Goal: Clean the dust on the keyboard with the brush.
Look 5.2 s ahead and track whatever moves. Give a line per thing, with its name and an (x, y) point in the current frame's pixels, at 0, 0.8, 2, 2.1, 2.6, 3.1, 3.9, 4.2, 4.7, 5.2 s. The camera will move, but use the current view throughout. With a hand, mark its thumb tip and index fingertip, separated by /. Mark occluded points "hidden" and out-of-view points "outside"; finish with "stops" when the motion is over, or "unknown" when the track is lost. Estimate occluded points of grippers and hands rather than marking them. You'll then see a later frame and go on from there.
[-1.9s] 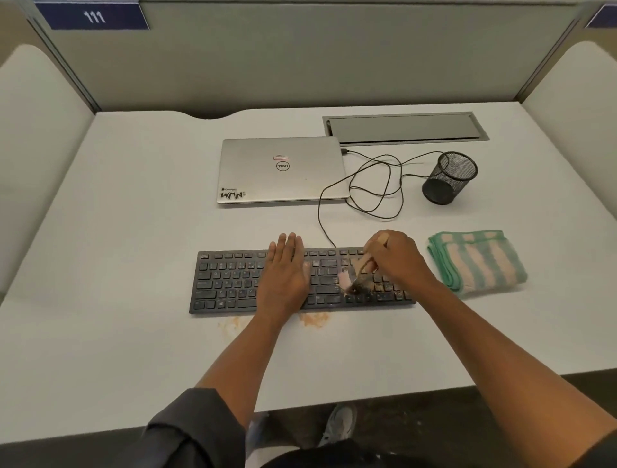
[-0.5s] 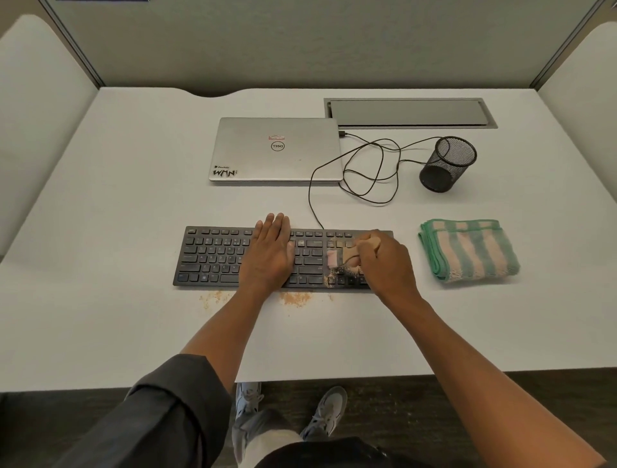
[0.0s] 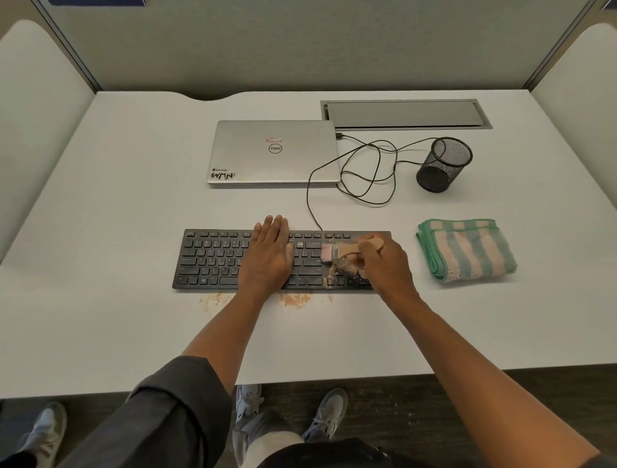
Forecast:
small wooden-handled brush with pink bristles: (346, 250) (347, 263) (320, 272) (323, 273) (311, 272) (294, 268) (287, 263) (287, 262) (277, 258) (295, 256)
left hand: (288, 243)/(281, 218) (288, 243)/(281, 219) (287, 243)/(281, 218) (288, 244)/(281, 219) (284, 245)/(281, 220) (254, 244)/(255, 220) (249, 246)/(250, 220) stops
right hand: (366, 242)/(356, 244) (364, 249)/(353, 255) (339, 262)/(325, 266) (342, 261)/(329, 264) (333, 258)/(318, 262) (311, 255)/(296, 257) (299, 253)/(290, 265) (298, 245)/(291, 260) (284, 236)/(284, 255) (304, 232)/(300, 250)

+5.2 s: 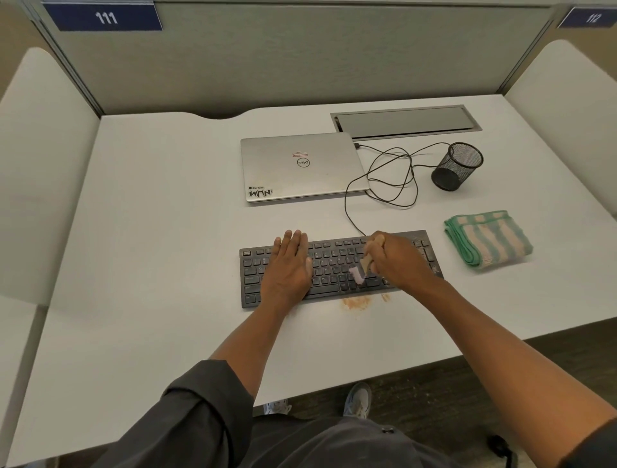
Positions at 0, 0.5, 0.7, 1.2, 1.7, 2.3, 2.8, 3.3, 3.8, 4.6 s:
small wooden-handled brush with pink bristles: (365, 262) (381, 236) (384, 234) (394, 233) (407, 232) (419, 237) (414, 238) (408, 235) stops
left hand: (307, 257)/(301, 233) (313, 257)/(305, 233) (327, 255)/(317, 230) (351, 249)/(338, 226) (352, 250)/(338, 227) (350, 249)/(338, 227) (349, 249)/(339, 227) (348, 250)/(338, 227) (353, 250)/(339, 227) (353, 250)/(338, 228)
right hand: (371, 240)/(368, 256) (382, 231)/(378, 239) (386, 235)/(379, 237) (397, 235)/(388, 235) (410, 232)/(403, 237) (426, 219)/(421, 229) (424, 222)/(420, 230) (417, 222)/(412, 227) (414, 218)/(409, 225) (418, 223)/(412, 227)

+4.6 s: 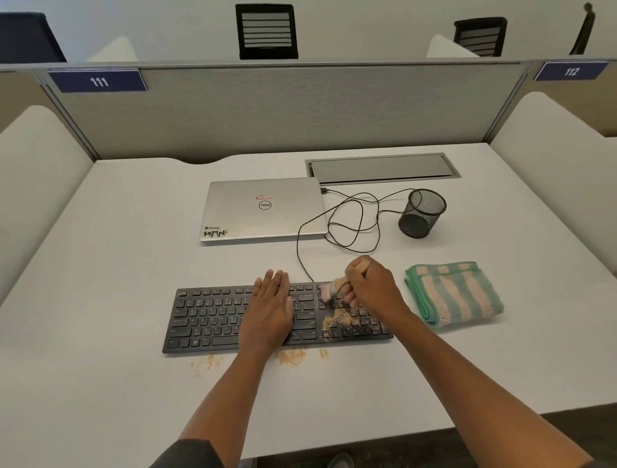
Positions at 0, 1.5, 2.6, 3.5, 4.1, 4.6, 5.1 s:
small wooden-handled brush with pink bristles: (339, 285) (344, 300) (339, 314) (343, 327) (340, 316) (326, 313) (344, 324)
right hand: (354, 271)/(348, 276) (358, 292)/(350, 298) (355, 309)/(346, 311) (358, 312)/(351, 318) (354, 300)/(346, 313) (338, 296)/(332, 309) (353, 312)/(349, 323)

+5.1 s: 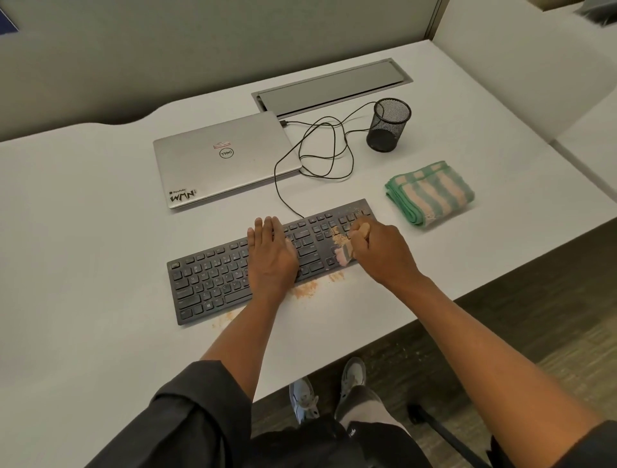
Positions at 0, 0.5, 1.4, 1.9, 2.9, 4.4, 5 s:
small wooden-handled brush with pink bristles: (351, 245) (338, 251) (340, 212) (333, 212) (340, 208) (319, 206) (330, 219)
right hand: (357, 231)/(355, 242) (352, 242)/(346, 247) (346, 202)/(343, 209) (338, 194)/(335, 205) (353, 205)/(340, 210) (334, 200)/(328, 204) (342, 205)/(335, 214)

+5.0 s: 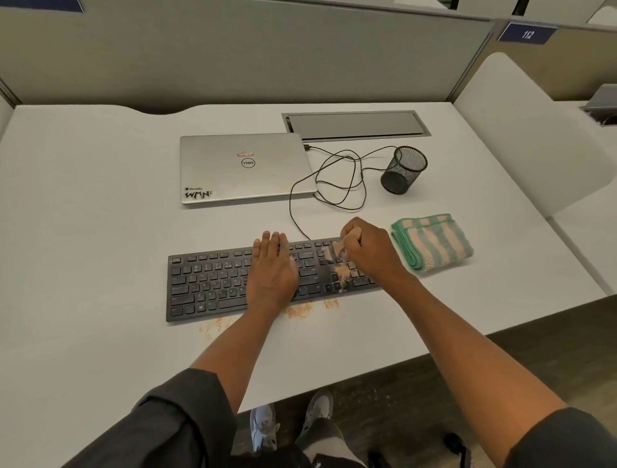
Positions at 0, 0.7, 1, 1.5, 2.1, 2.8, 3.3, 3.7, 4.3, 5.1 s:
small wooden-handled brush with pink bristles: (338, 247) (351, 242) (353, 258) (353, 263) (350, 263) (364, 279) (363, 277) (367, 280) (348, 261) (345, 269)
right hand: (352, 236)/(344, 243) (363, 228)/(355, 238) (363, 233)/(355, 250) (362, 249)/(353, 260) (354, 255)/(350, 260) (377, 259)/(370, 274) (387, 261)/(376, 266) (392, 269)/(381, 271) (371, 248)/(362, 251) (360, 255)/(353, 262)

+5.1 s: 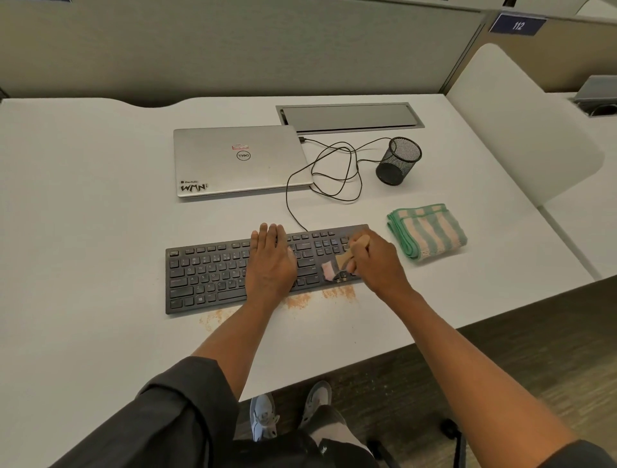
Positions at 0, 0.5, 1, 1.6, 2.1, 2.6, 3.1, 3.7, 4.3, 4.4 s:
small wooden-handled brush with pink bristles: (343, 259) (356, 261) (363, 260) (356, 259) (359, 256) (351, 258) (350, 268) (358, 268) (357, 271) (349, 276)
right hand: (358, 244)/(351, 251) (378, 245)/(370, 248) (380, 240)/(374, 247) (373, 241)/(366, 247) (368, 241)/(362, 252) (364, 242)/(358, 251) (367, 248)/(360, 258) (370, 249)/(367, 257) (365, 262)/(361, 267) (356, 267)/(354, 273)

